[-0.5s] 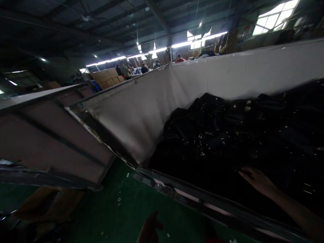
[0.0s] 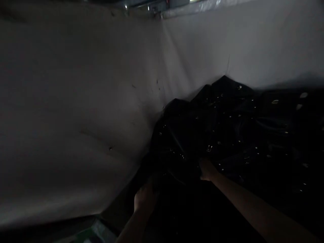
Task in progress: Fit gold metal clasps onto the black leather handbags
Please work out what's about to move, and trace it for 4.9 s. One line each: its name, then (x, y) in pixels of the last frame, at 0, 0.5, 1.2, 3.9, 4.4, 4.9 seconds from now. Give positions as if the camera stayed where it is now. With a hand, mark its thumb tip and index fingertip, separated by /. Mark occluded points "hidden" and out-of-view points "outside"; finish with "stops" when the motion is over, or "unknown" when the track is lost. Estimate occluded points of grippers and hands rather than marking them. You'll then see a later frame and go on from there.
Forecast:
bunch of black leather handbags: (177, 172) (177, 168) (175, 166) hidden hidden hidden
left hand: (155, 192)/(152, 178) (161, 173)/(155, 167) (165, 183)/(161, 169) unknown

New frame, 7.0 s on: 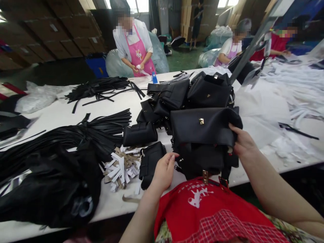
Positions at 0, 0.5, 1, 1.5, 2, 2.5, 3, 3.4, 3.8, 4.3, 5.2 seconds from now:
black leather handbag with gold clasp: (205, 138) (206, 138) (196, 162) (197, 153) (190, 158) (198, 174) (196, 177) (196, 169) (195, 168) (199, 166) (201, 166)
left hand: (173, 156)/(178, 157) (201, 164)/(201, 172) (205, 176)/(207, 183) (202, 171)/(197, 181) (184, 153)/(189, 153) (184, 157)/(188, 158) (186, 163)/(186, 166) (187, 166)/(185, 170) (188, 170)/(187, 176) (190, 171)/(189, 171) (187, 173)/(188, 176)
right hand: (227, 125)/(224, 124) (223, 128)/(221, 126) (213, 153)/(213, 157) (215, 155)/(212, 142) (192, 160)/(190, 167) (196, 171)/(193, 178) (193, 177)/(194, 186) (191, 183)/(201, 188) (190, 182)/(199, 188) (191, 183)/(197, 188) (190, 186)/(192, 187)

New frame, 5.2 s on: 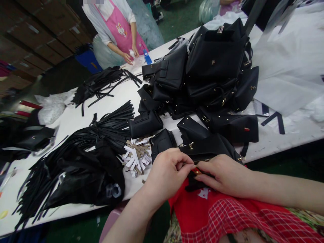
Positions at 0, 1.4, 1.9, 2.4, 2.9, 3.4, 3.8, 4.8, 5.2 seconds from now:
black leather handbag with gold clasp: (208, 154) (201, 151) (201, 151) (201, 154) (199, 154) (200, 153) (199, 151) (200, 153) (200, 154)
left hand: (191, 165)/(193, 169) (195, 168)/(195, 171) (191, 164)/(191, 169) (208, 184)/(201, 170) (194, 162)/(195, 175) (200, 172)/(196, 182) (197, 166)/(196, 176) (188, 165)/(192, 164) (200, 174)/(193, 186)
right hand: (197, 176)/(199, 175) (197, 169)/(205, 174) (199, 167)/(207, 174) (201, 163)/(205, 176) (197, 165)/(210, 177) (197, 165)/(206, 178) (196, 164)/(209, 177) (194, 166)/(205, 177) (195, 167)/(204, 179)

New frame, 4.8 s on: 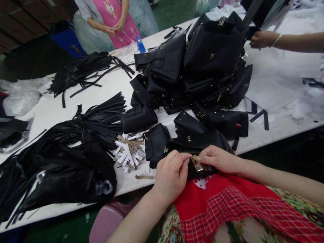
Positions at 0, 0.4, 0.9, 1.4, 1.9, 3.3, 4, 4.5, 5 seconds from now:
left hand: (186, 161)/(191, 159) (198, 169)/(190, 181) (199, 164)/(194, 175) (191, 178)/(196, 167) (189, 166)/(192, 164) (195, 154)/(191, 165) (197, 157)/(193, 168) (198, 158)/(194, 169) (201, 160)/(196, 172)
right hand: (192, 162)/(203, 171) (193, 162)/(202, 173) (193, 162)/(202, 173) (191, 158)/(197, 169) (192, 158)/(199, 169) (199, 166)/(207, 178) (197, 163)/(202, 180) (198, 164)/(203, 181) (201, 166)/(204, 183)

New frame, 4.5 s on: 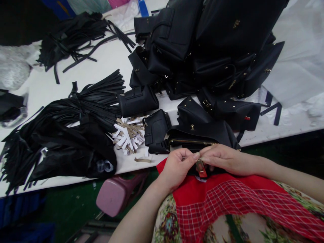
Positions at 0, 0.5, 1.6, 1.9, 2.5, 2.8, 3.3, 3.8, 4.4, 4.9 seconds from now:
left hand: (202, 154)/(195, 163) (205, 156)/(197, 167) (208, 159)/(201, 169) (209, 159)/(201, 168) (208, 163)/(200, 172) (209, 163)/(201, 172) (210, 164)/(201, 173) (210, 162)/(202, 173) (213, 165)/(202, 174) (214, 166)/(203, 175)
right hand: (201, 160)/(203, 177) (204, 163)/(205, 179) (209, 166)/(207, 180) (210, 166)/(208, 180) (208, 171)/(213, 184) (207, 171)/(210, 186) (208, 175)/(211, 187) (210, 172)/(206, 187) (210, 177)/(211, 190) (211, 178)/(211, 190)

